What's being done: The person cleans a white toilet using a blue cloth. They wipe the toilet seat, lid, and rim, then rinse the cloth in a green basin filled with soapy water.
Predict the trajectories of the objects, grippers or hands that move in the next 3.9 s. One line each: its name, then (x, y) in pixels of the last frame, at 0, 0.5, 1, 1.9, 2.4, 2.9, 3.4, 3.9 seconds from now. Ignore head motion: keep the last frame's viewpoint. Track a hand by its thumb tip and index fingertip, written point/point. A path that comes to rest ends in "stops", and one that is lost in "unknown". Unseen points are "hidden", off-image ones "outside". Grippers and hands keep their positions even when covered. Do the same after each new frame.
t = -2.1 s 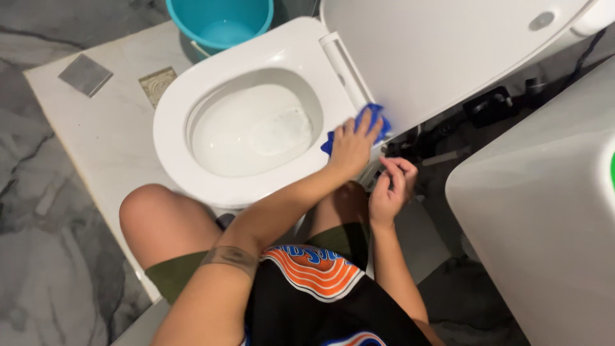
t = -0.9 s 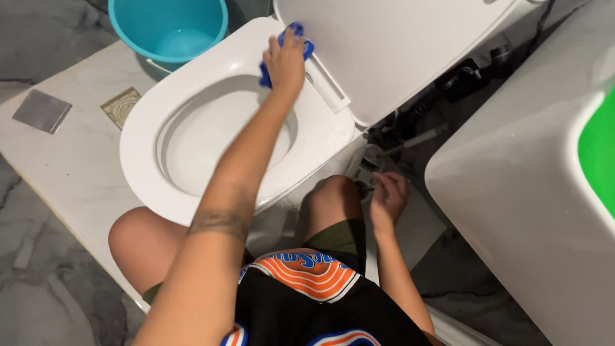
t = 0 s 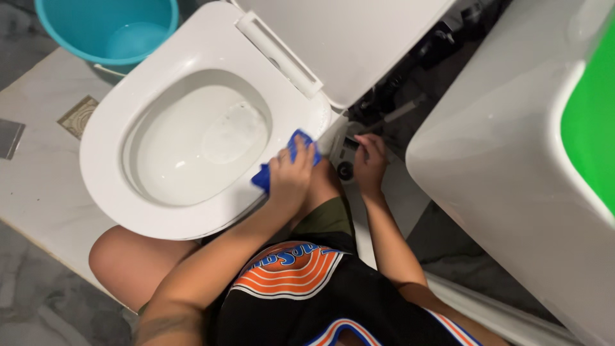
blue cloth: (288, 161) (253, 32) (276, 79) (235, 43) (283, 135) (255, 54) (259, 57) (168, 61)
left hand: (306, 162)/(309, 139) (261, 33)/(254, 11) (286, 84)/(276, 59) (250, 44)/(242, 26) (319, 124)/(313, 102) (266, 56)/(255, 29) (267, 56)/(254, 32) (175, 50)/(149, 39)
right hand: (363, 144)/(358, 136) (375, 141)/(370, 132) (362, 142)/(356, 133) (299, 113)/(284, 73) (285, 120)/(274, 74) (278, 123)/(284, 81) (282, 124)/(294, 83) (265, 131)/(274, 90)

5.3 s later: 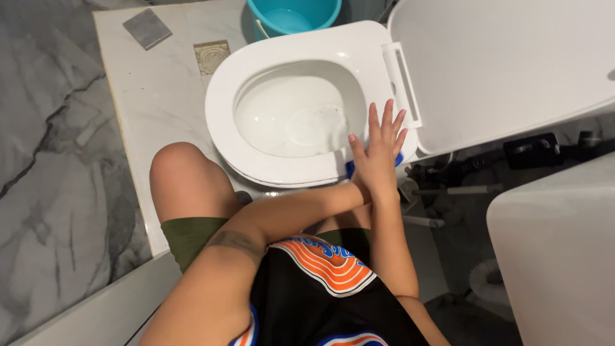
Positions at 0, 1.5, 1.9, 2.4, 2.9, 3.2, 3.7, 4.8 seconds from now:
blue cloth: (372, 162) (321, 38) (349, 34) (379, 98) (386, 66) (399, 120) (344, 161) (296, 44)
left hand: (391, 172)/(395, 150) (329, 36)/(324, 20) (358, 37)/(359, 19) (380, 105)/(391, 91) (394, 74)/(396, 61) (407, 134)/(411, 121) (358, 171)/(366, 149) (305, 46)/(302, 25)
right hand: (350, 138)/(372, 105) (363, 135)/(390, 108) (373, 134)/(403, 109) (374, 131)/(403, 107) (380, 137)/(405, 115) (398, 141)/(415, 123) (414, 145)/(428, 129) (339, 127)/(360, 87)

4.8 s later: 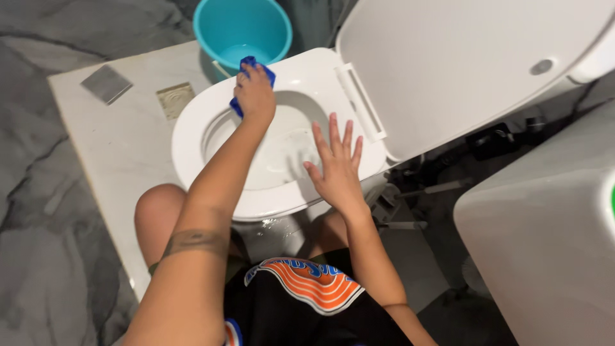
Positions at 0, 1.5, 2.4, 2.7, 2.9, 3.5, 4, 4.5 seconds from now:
blue cloth: (252, 84) (363, 143) (181, 131) (174, 161) (166, 137) (205, 151) (311, 143) (287, 173)
left hand: (261, 84)/(255, 65) (338, 199)/(346, 180) (190, 130)/(177, 113) (182, 154)/(162, 135) (181, 141)/(157, 117) (241, 142)/(219, 113) (352, 149)/(347, 118) (296, 183)/(309, 154)
right hand: (306, 165)/(317, 125) (300, 186)/(297, 150) (302, 145)/(301, 110) (243, 70)/(236, 19) (185, 44)/outside (185, 42)/outside (318, 63)/(319, 9) (382, 20)/outside

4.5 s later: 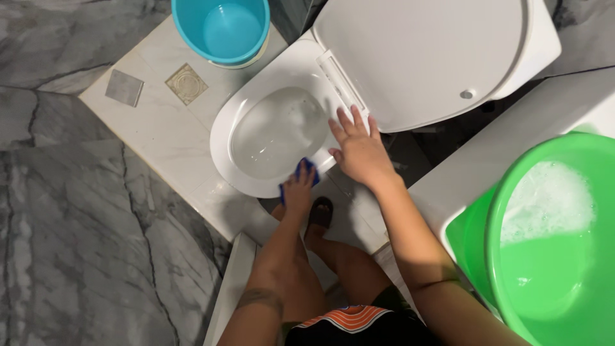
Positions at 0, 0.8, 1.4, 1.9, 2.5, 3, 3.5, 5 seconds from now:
blue cloth: (300, 181) (249, 88) (339, 100) (295, 160) (218, 114) (258, 67) (316, 82) (305, 169)
left hand: (306, 185)/(311, 165) (260, 97)/(252, 70) (346, 105)/(351, 85) (315, 166)/(313, 145) (227, 118)/(219, 97) (266, 70)/(266, 48) (324, 90)/(331, 67) (314, 178)/(310, 159)
right hand: (332, 152)/(330, 119) (320, 144)/(305, 100) (320, 141)/(309, 102) (306, 180)/(295, 148) (256, 164)/(243, 134) (277, 143)/(273, 108) (307, 138)/(312, 105) (318, 192)/(316, 162)

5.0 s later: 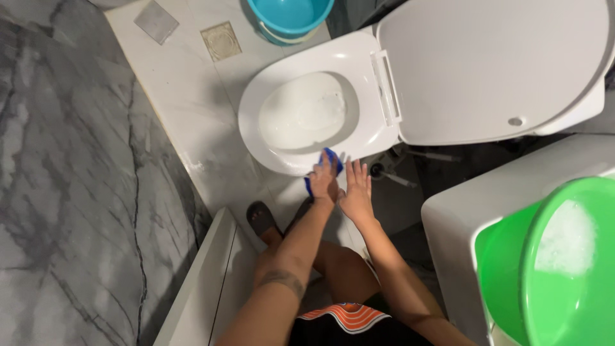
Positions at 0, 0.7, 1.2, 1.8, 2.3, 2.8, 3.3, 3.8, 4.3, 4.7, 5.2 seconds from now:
blue cloth: (324, 170) (281, 173) (331, 178) (302, 181) (257, 181) (364, 165) (360, 168) (354, 98) (265, 84) (234, 132) (304, 178)
left hand: (331, 181)/(332, 161) (289, 184)/(286, 162) (344, 178)/(346, 161) (305, 187)/(293, 164) (241, 163)/(223, 144) (276, 174)/(277, 157) (273, 169)/(273, 153) (283, 172)/(281, 154) (275, 168)/(263, 153) (269, 177)/(256, 163) (286, 184)/(280, 170)
right hand: (341, 193)/(350, 162) (304, 193)/(309, 167) (317, 173)/(326, 153) (299, 180)/(309, 165) (250, 177)/(262, 156) (361, 165)/(362, 148) (345, 164)/(362, 152) (340, 94)/(354, 78) (249, 81)/(250, 62) (228, 147)/(219, 129) (296, 188)/(293, 174)

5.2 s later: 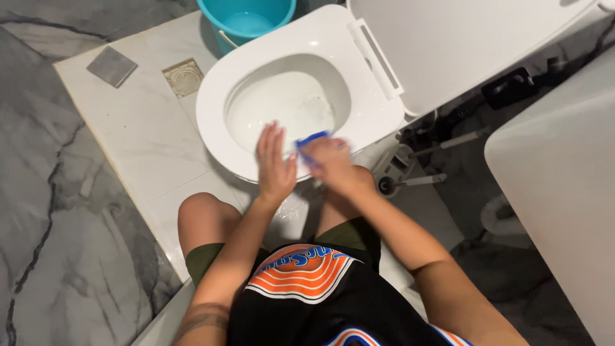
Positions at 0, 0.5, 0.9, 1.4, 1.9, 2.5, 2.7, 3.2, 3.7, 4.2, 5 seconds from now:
blue cloth: (316, 151) (339, 151) (377, 142) (291, 175) (392, 126) (341, 34) (284, 45) (215, 103) (317, 165) (378, 84) (393, 105)
left hand: (292, 155)/(280, 128) (298, 158)/(291, 135) (280, 157)/(269, 134) (260, 151)/(241, 127) (265, 154)/(253, 128) (271, 136)/(258, 112) (269, 133)/(249, 109) (247, 152)/(217, 127) (253, 160)/(224, 139) (266, 154)/(243, 130) (273, 148)/(253, 124)
right hand: (307, 168)/(299, 149) (319, 139)/(328, 136) (357, 131)/(366, 128) (271, 176)/(276, 151) (370, 122)/(380, 99) (315, 25)/outside (259, 34)/(264, 14) (199, 123)/(182, 99) (293, 174)/(291, 152) (352, 80)/(363, 54) (369, 95)/(387, 72)

